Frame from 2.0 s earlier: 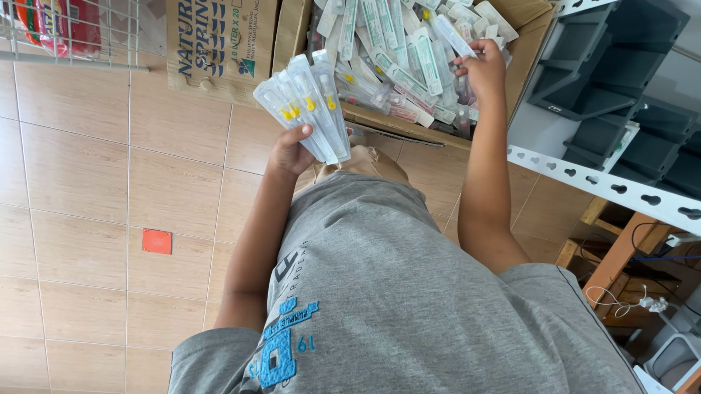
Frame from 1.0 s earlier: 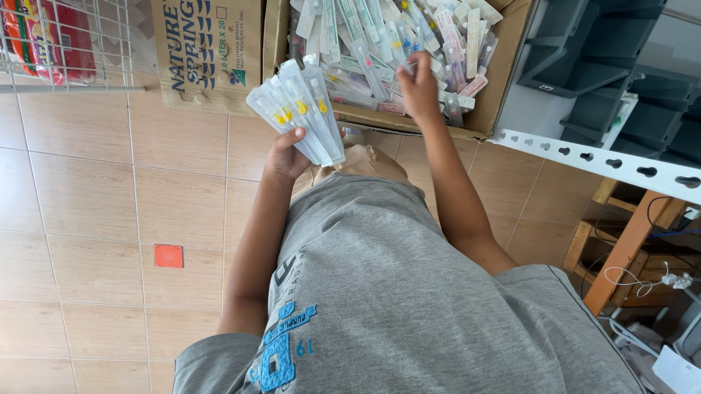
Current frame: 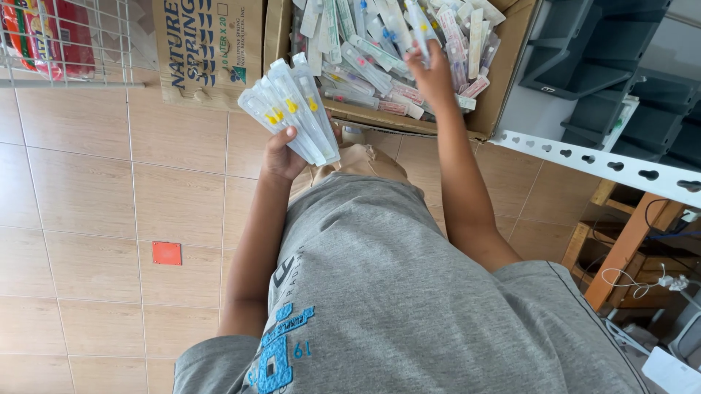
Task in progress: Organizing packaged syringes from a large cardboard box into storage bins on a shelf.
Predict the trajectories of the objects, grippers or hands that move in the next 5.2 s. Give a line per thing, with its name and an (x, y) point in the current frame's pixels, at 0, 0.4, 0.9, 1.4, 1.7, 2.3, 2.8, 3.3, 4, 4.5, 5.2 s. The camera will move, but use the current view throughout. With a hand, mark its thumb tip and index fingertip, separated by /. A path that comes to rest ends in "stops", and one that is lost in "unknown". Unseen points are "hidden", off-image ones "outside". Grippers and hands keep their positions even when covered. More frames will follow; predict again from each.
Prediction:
bunch of yellow-hub syringe packets: (291, 109) (298, 109) (313, 113) (381, 143) (439, 193) (551, 289) (606, 328) (658, 322) (679, 312) (692, 302) (657, 278)
yellow-hub syringe packet: (421, 28) (459, 72) (501, 51) (451, 156) (501, 212) (607, 320) (652, 362) outside outside outside (696, 229)
left hand: (292, 130)/(317, 102) (296, 131)/(317, 101) (315, 137)/(337, 107) (384, 171)/(396, 138) (432, 211)/(441, 174) (534, 292)/(537, 268) (599, 333)/(594, 312) (663, 339)/(661, 313) (688, 333)/(685, 294) outside/(700, 283) (670, 293)/(663, 262)
right hand: (406, 55)/(418, 52) (446, 118)/(467, 93) (487, 69)/(482, 74) (441, 186)/(451, 156) (467, 242)/(493, 212) (572, 332)/(602, 316) (616, 367)/(636, 359) (677, 365)/(682, 351) outside outside (681, 235)/(682, 228)

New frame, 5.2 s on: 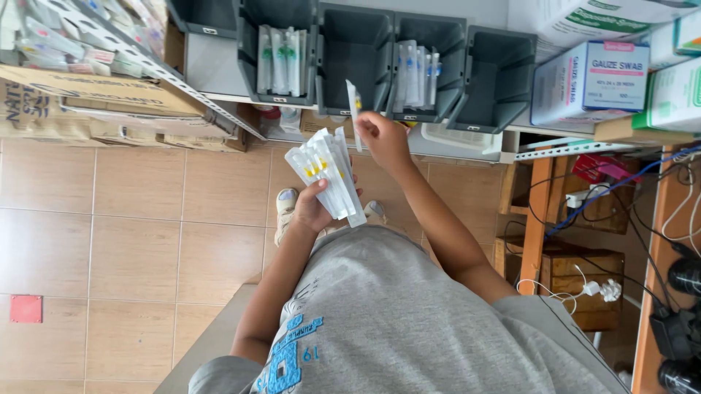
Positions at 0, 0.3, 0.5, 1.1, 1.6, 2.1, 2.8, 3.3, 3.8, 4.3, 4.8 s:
bunch of yellow-hub syringe packets: (325, 173) (260, 146) (244, 137) (269, 116) (275, 122) (257, 114) (238, 110) (243, 113) (244, 112) (258, 110) (262, 110)
yellow-hub syringe packet: (356, 113) (327, 62) (324, 51) (289, 40) stops
yellow-hub syringe packet: hidden hidden hidden hidden (159, 28) (289, 27) outside stops
yellow-hub syringe packet: hidden hidden hidden hidden (295, 97) (260, 23) (260, 30) (323, 30) (335, 38) (313, 29) (304, 37)
left hand: (325, 182)/(347, 161) (256, 156)/(281, 136) (239, 144)/(268, 128) (280, 131)/(296, 116) (269, 128)/(296, 115) (251, 121)/(280, 99) (234, 119)/(264, 101) (238, 120)/(271, 107) (239, 118)/(269, 104) (255, 118)/(282, 110) (261, 116)/(286, 111)
right hand: (356, 127)/(356, 119) (333, 80)/(330, 76) (333, 79)/(330, 66) (283, 157)/(295, 136) (320, 119)/(317, 99) (344, 88)/(347, 58) (286, 72)/(282, 62) (341, 65)/(347, 43) (333, 78)/(344, 57) (327, 75)/(329, 55) (309, 75)/(317, 62)

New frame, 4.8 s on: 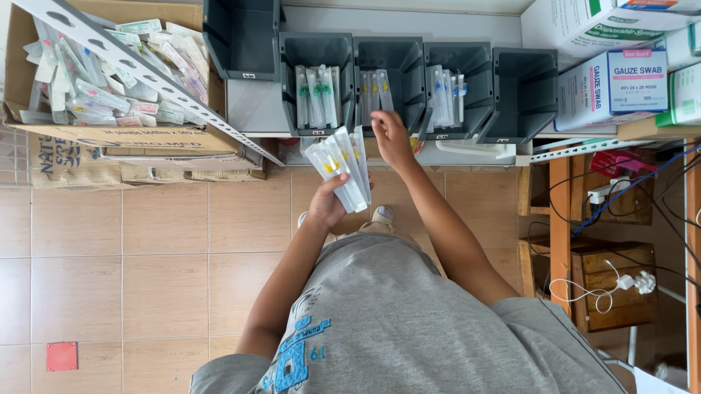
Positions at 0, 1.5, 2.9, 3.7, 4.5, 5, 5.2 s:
bunch of yellow-hub syringe packets: (341, 167) (343, 174) (339, 170) (329, 184) (327, 170) (327, 180) (322, 173)
yellow-hub syringe packet: hidden (404, 98) (397, 91) (387, 113) (387, 113) hidden hidden
yellow-hub syringe packet: hidden hidden hidden (366, 104) (357, 117) hidden hidden
left hand: (345, 176)/(359, 164) (353, 184)/(359, 170) (346, 177)/(353, 164) (340, 190)/(341, 163) (338, 176)/(341, 154) (339, 182)/(336, 161) (334, 176)/(335, 164)
right hand: (372, 125)/(377, 112) (402, 114)/(406, 102) (390, 124)/(401, 99) (364, 122)/(367, 115) (357, 180)/(354, 173) (377, 125)/(376, 121) (366, 137)/(375, 127)

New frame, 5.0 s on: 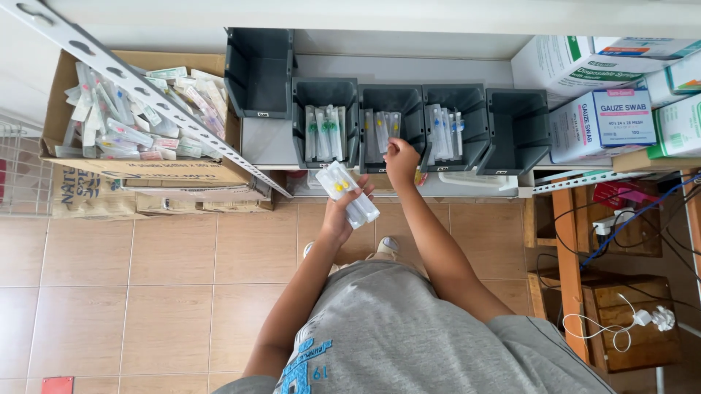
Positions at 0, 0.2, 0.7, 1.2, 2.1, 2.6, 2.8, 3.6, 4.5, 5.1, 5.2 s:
yellow-hub syringe packet: hidden hidden (385, 151) (382, 133) (383, 135) hidden hidden hidden hidden hidden hidden
yellow-hub syringe packet: hidden hidden hidden hidden hidden (359, 178) (372, 157) (369, 119) hidden hidden hidden
dark gray storage bin: (391, 126) (391, 126) (391, 126) (391, 126) (391, 126) (391, 126) (391, 126) (378, 116) (383, 137) stops
left hand: (358, 192)/(354, 174) (353, 188)/(353, 178) (360, 187)/(351, 172) (364, 193)/(357, 185) (363, 196)/(354, 189) (361, 191)/(356, 181) (362, 196)/(358, 182) (365, 202)/(366, 194) (351, 190)/(342, 184) (346, 185)/(347, 171) (349, 187)/(350, 173)
right hand: (389, 143)/(388, 139) (380, 154)/(388, 145) (391, 176)/(385, 172) (384, 149)/(394, 146) (394, 152)/(391, 150) (375, 201)/(373, 198) (380, 175)/(380, 174) (364, 169)/(371, 152) (373, 167)/(374, 167) (369, 202)/(367, 200) (370, 196)/(367, 196)

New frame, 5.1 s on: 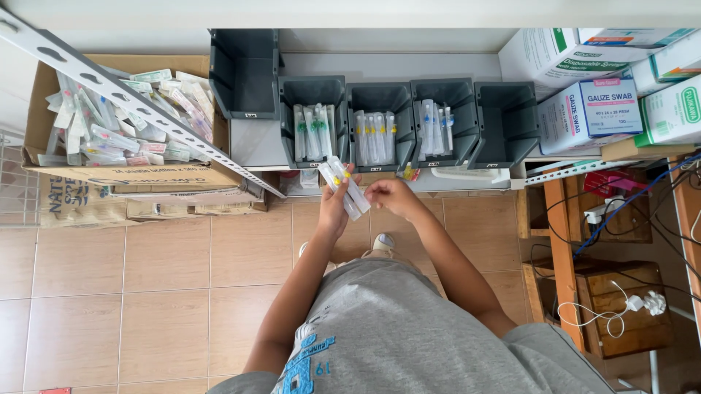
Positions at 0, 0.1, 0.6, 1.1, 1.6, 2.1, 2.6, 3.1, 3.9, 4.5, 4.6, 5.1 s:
yellow-hub syringe packet: hidden hidden (346, 200) (350, 188) (390, 151) (389, 144) (389, 144) (389, 144) hidden hidden hidden hidden
white-backed syringe packet: hidden hidden hidden hidden hidden hidden hidden hidden hidden (193, 137) (170, 146) (202, 145)
left hand: (345, 180)/(346, 166) (348, 181)/(349, 167) (352, 191)/(350, 180) (343, 177)/(349, 165) (347, 181)/(352, 170) (350, 185)/(358, 174) (310, 212)/(317, 204) (216, 261)/(223, 254) (155, 268)/(164, 263) (146, 190)/(151, 185) (147, 185)/(151, 178) (145, 194)/(133, 183)
right hand: (368, 196)/(366, 195) (369, 191)/(366, 191) (381, 151)/(390, 145) (365, 202)/(362, 196) (391, 173)/(389, 176) (382, 171)/(403, 156) (329, 221)/(330, 208) (255, 255)/(254, 248) (203, 152)/(193, 136) (198, 142)/(200, 138) (184, 155)/(185, 152) (212, 156)/(217, 150)

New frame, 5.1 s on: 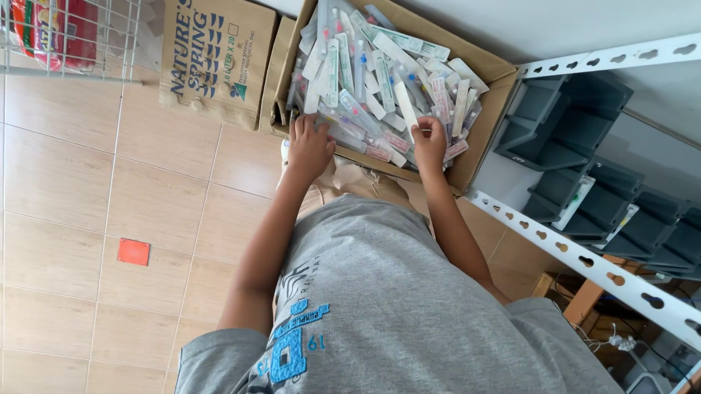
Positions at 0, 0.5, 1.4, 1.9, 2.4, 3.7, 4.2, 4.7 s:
white-backed syringe packet: (406, 108) (423, 111) (416, 108) (416, 108) (416, 108) (416, 108) hidden hidden
yellow-hub syringe packet: hidden (303, 120) (304, 104) (242, 96) (245, 110) (282, 128) (284, 130) (290, 130)
blue-hub syringe packet: hidden hidden hidden hidden hidden (370, 81) (400, 73) (411, 68)
left hand: (333, 144)/(324, 126) (293, 127)/(297, 116) (304, 137)/(305, 141) (261, 121)/(262, 107) (260, 133)/(259, 122) (289, 137)/(280, 140) (289, 141)/(278, 146) (296, 140)/(286, 144)
right hand: (411, 127)/(419, 122) (414, 150)/(421, 141) (439, 171)/(440, 162) (382, 155)/(390, 128) (301, 125)/(298, 105) (357, 86)/(368, 80) (397, 87)/(407, 83) (403, 89)/(406, 86)

